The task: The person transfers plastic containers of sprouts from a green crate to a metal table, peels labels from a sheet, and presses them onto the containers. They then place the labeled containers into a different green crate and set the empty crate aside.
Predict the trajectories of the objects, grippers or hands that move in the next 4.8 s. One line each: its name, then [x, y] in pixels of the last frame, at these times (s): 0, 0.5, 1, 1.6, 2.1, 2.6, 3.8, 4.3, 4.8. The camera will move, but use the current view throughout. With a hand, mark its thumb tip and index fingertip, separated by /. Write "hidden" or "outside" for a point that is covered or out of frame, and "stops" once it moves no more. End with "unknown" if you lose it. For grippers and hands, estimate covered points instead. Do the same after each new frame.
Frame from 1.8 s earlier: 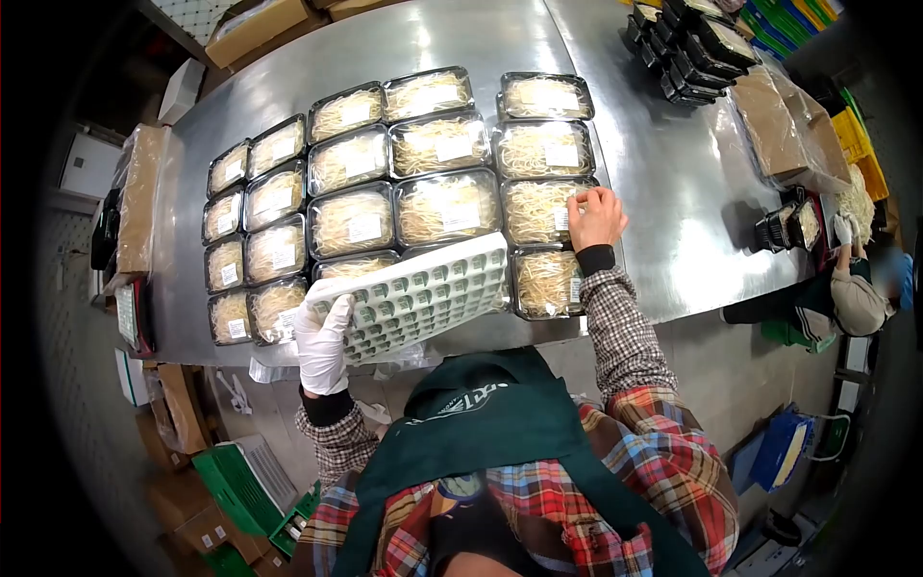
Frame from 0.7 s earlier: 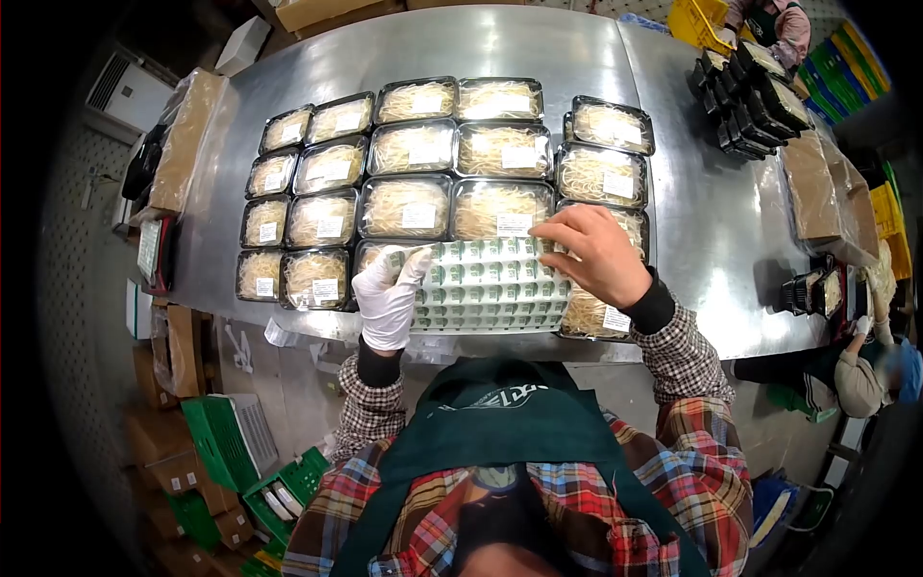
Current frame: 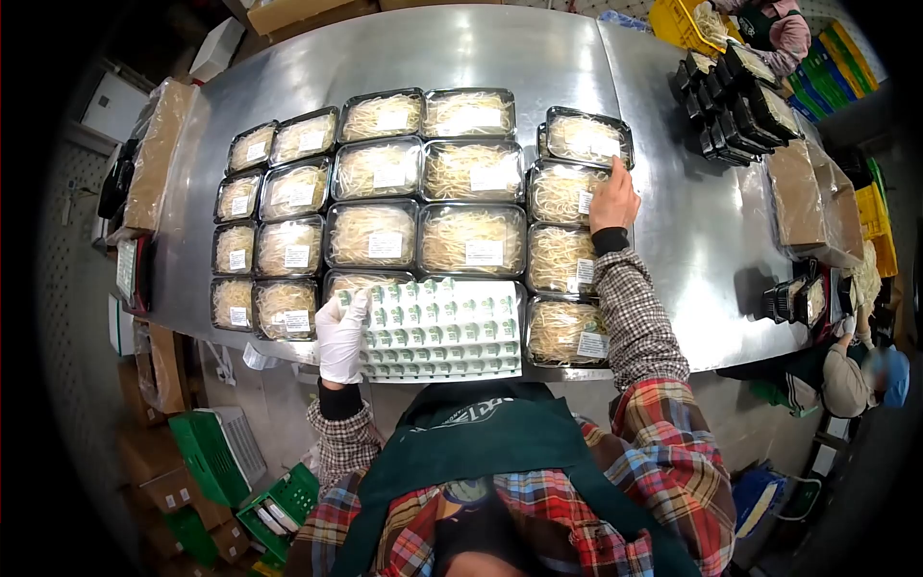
sheet of green labels: [437, 330] [413, 315] [393, 297] [386, 314] [404, 336] [375, 352] [347, 410] [295, 404] [277, 404]
left hand: [361, 291]/[367, 298] [334, 293]/[341, 292] [327, 290]/[333, 287] [340, 288]/[351, 290] [344, 309]/[354, 311] [311, 337]/[320, 337] [306, 365]/[314, 372] [265, 380]/[267, 372] [251, 380]/[254, 372]
right hand: [607, 184]/[622, 158] [614, 133]/[629, 119] [494, 104]/[501, 101] [399, 279]/[378, 259] [490, 154]/[497, 145] [492, 226]/[500, 231] [392, 350]/[401, 323] [482, 314]/[502, 290] [397, 303]/[425, 281]

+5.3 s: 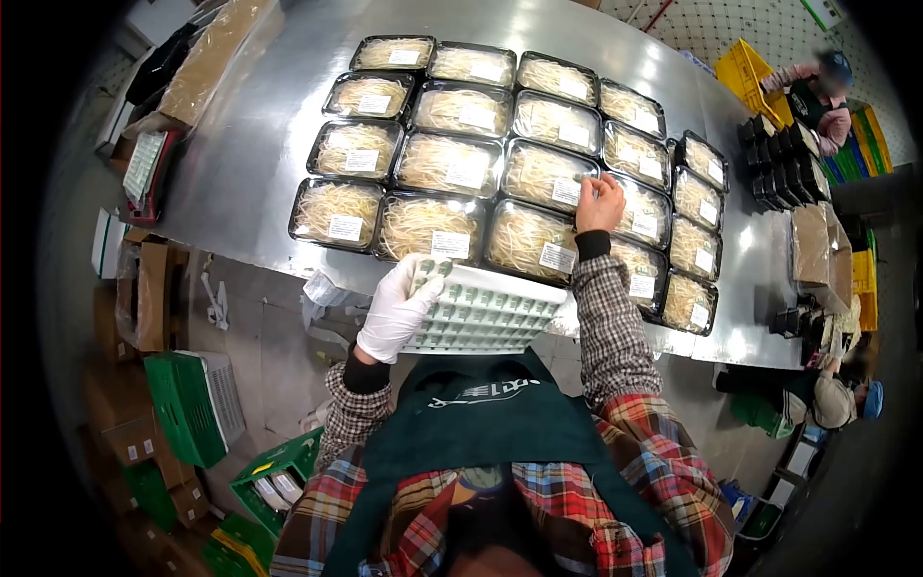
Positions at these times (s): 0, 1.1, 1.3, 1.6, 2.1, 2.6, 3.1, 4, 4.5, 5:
sheet of green labels: [476, 309] [489, 278] [451, 253] [449, 229] [419, 208] [324, 255] [299, 280] [317, 222] [333, 190] [363, 195]
left hand: [440, 281]/[443, 267] [445, 258]/[446, 236] [396, 245]/[393, 230] [391, 228]/[387, 219] [356, 207]/[354, 200] [278, 238]/[278, 245] [256, 245]/[260, 252] [265, 203]/[269, 209] [302, 173]/[308, 170] [314, 169]/[321, 172]
right hand: [583, 183]/[587, 188] [581, 117]/[592, 103] [590, 98]/[595, 96] [584, 77]/[590, 76] [490, 161]/[491, 161] [381, 226]/[373, 188] [450, 221]/[476, 196] [487, 103]/[493, 108] [355, 160]/[348, 134] [448, 71]/[452, 58]

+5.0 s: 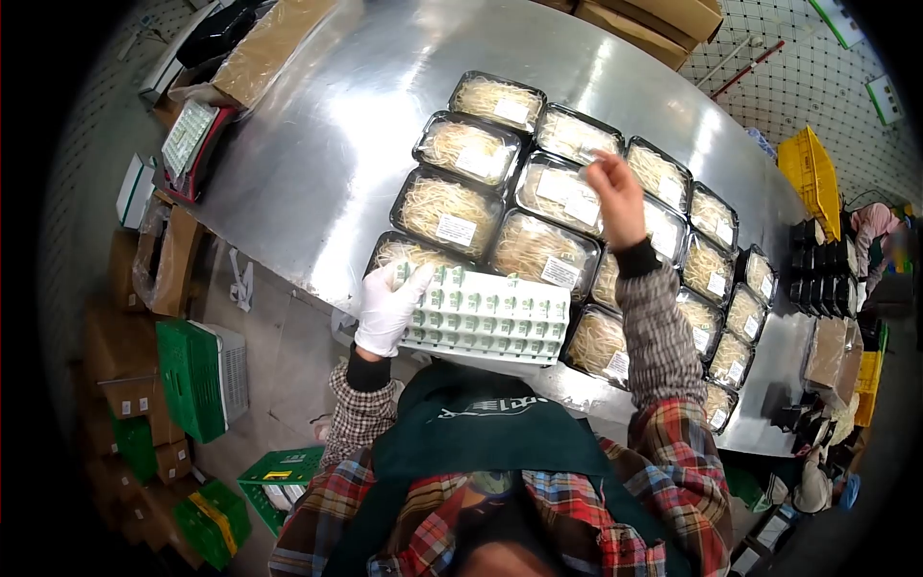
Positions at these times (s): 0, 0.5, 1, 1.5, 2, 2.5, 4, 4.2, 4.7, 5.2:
sheet of green labels: [483, 313] [458, 304] [449, 276] [442, 266] [431, 288] [425, 310] [316, 225] stops
pair of sprout containers: [433, 238] [433, 238] [433, 238] [433, 238] [433, 238] [433, 238] [438, 242] [440, 241] [393, 332] [375, 533]
pair of sprout containers: [724, 384] [724, 384] [724, 384] [724, 384] [724, 384] [724, 384] [724, 384] [724, 384] [724, 402] [723, 439]
left hand: [429, 269]/[434, 269] [394, 268]/[397, 282] [383, 252]/[387, 254] [384, 239]/[387, 237] [391, 254]/[396, 256] [358, 276]/[367, 287] [389, 226]/[375, 209] [399, 214]/[390, 208] [349, 331]/[336, 326] [352, 558]/[350, 558]
right hand: [584, 179]/[589, 162] [599, 139]/[610, 123] [527, 96]/[528, 101] [463, 204]/[461, 195] [421, 255]/[399, 216] [450, 185]/[462, 158] [454, 291]/[461, 285] [579, 345]/[592, 336] [741, 375]/[741, 371] [750, 424]/[766, 410]

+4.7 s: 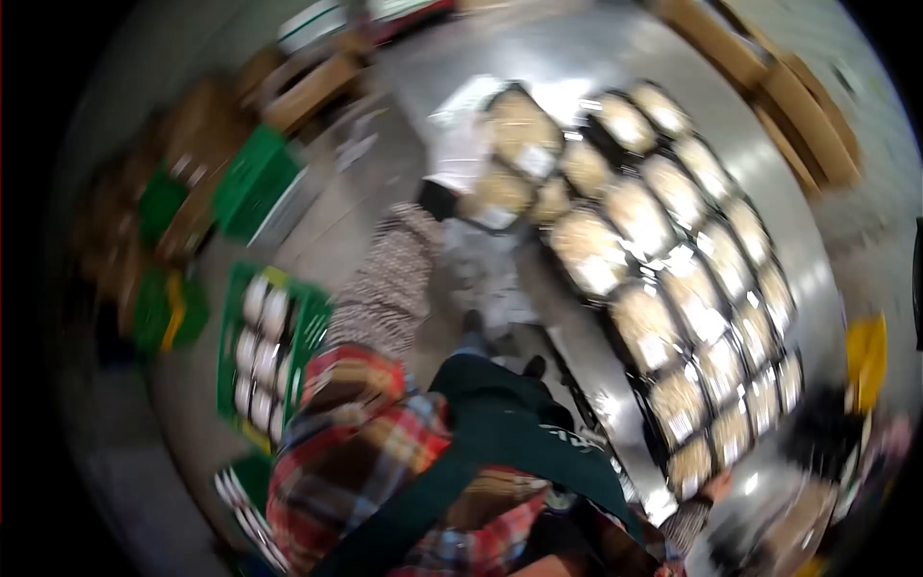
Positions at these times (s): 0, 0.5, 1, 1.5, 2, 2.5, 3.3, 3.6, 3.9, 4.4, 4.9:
pair of sprout containers: [509, 163] [322, 350] [233, 402] [233, 415] stops
pair of sprout containers: [713, 445] [706, 456] [288, 336] [268, 404] hidden hidden hidden hidden hidden hidden hidden
pair of sprout containers: [609, 238] [609, 238] [609, 238] [609, 238] [609, 238] [623, 246] [239, 360] [241, 365] [238, 369] [237, 385] [237, 385]
pair of sprout containers: [698, 389] hidden hidden hidden hidden [700, 385] [365, 363] [247, 340] [223, 342] stops
pair of sprout containers: [668, 314] [668, 314] [668, 314] [668, 314] [668, 314] [668, 314] hidden hidden hidden [669, 344] [649, 368]
left hand: [488, 126]/[478, 123] [280, 355]/[278, 355] [221, 420]/[224, 423] [235, 435]/[227, 438] [261, 392]/[243, 386] [612, 203]/[597, 197] [214, 377]/[216, 380] [221, 381]/[219, 387] [240, 388]/[223, 386] [228, 378]/[228, 376] [243, 449]/[238, 443]
right hand: [728, 467]/[728, 466] [758, 430]/[775, 431] [285, 300]/[290, 295] [248, 381]/[257, 378] [354, 358]/[356, 349] [729, 403]/[731, 408] [408, 315]/[418, 312] [249, 299]/[255, 293] [235, 304]/[238, 297] [690, 396]/[697, 410] [673, 353]/[692, 342]

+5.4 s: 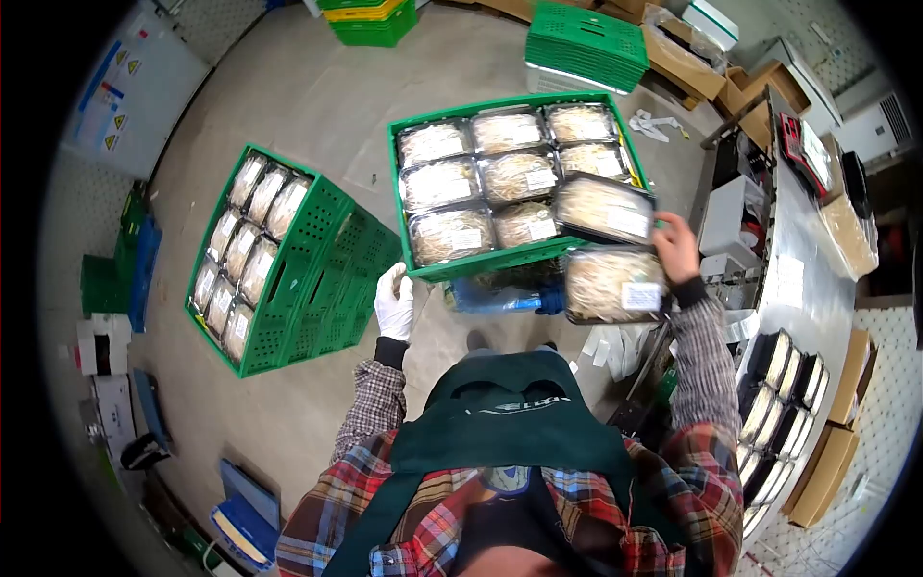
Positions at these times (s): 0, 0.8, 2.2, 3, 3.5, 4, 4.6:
pair of sprout containers: [436, 163] [436, 163] [313, 184] [235, 284] [215, 308] hidden hidden
pair of sprout containers: [512, 153] [512, 153] [405, 100] [278, 201] [246, 232] hidden hidden
pair of sprout containers: [584, 143] [584, 143] [487, 57] [327, 118] [310, 134] hidden hidden
pair of sprout containers: [610, 247] [569, 217] [529, 150] [383, 197] [336, 231] hidden hidden
green folding crate: [516, 182] [517, 191] [422, 161] [322, 221] [316, 207] stops
left hand: [406, 281]/[399, 266] [413, 183]/[389, 178] [265, 253]/[279, 269] [294, 384]/[301, 366] [350, 406]/[357, 408] [581, 221]/[577, 212] [587, 220]/[570, 213]
right hand: [654, 238]/[658, 225] [625, 157]/[639, 142] [546, 39]/[561, 50] [417, 104]/[425, 101] [561, 138]/[568, 142] [602, 189]/[600, 187] [610, 191]/[620, 185]

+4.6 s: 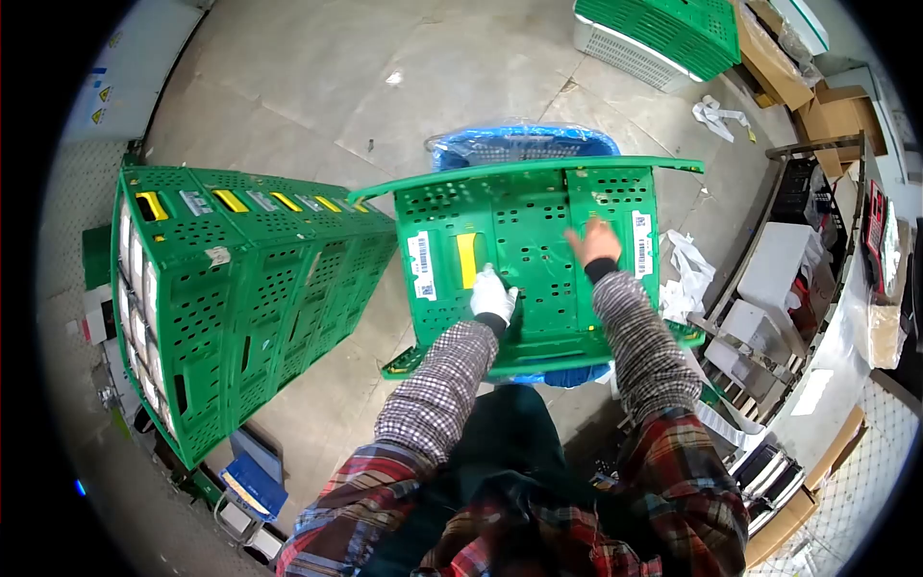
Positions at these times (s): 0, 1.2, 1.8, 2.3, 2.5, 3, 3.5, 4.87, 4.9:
pair of sprout containers: hidden hidden hidden hidden [788, 492] [788, 492] [792, 487] [419, 247] [418, 241]
pair of sprout containers: hidden hidden hidden hidden hidden outside outside [600, 318] [579, 299]
green folding crate: [531, 267] [531, 277] [530, 268] [541, 283] [551, 287] [564, 237] stops
left hand: [516, 288]/[492, 271] [403, 370]/[374, 348] [508, 398]/[498, 378] [512, 403]/[501, 385] [510, 402]/[500, 372] [716, 494]/[739, 482] [765, 538]/[768, 530] [359, 245]/[358, 250] [359, 238]/[359, 243]
right hand: [570, 234]/[592, 225] [693, 274]/[712, 266] [637, 296]/[642, 293] [675, 325]/[680, 322] [681, 461]/[681, 459] outside outside [668, 304]/[677, 289] [641, 276]/[650, 264]

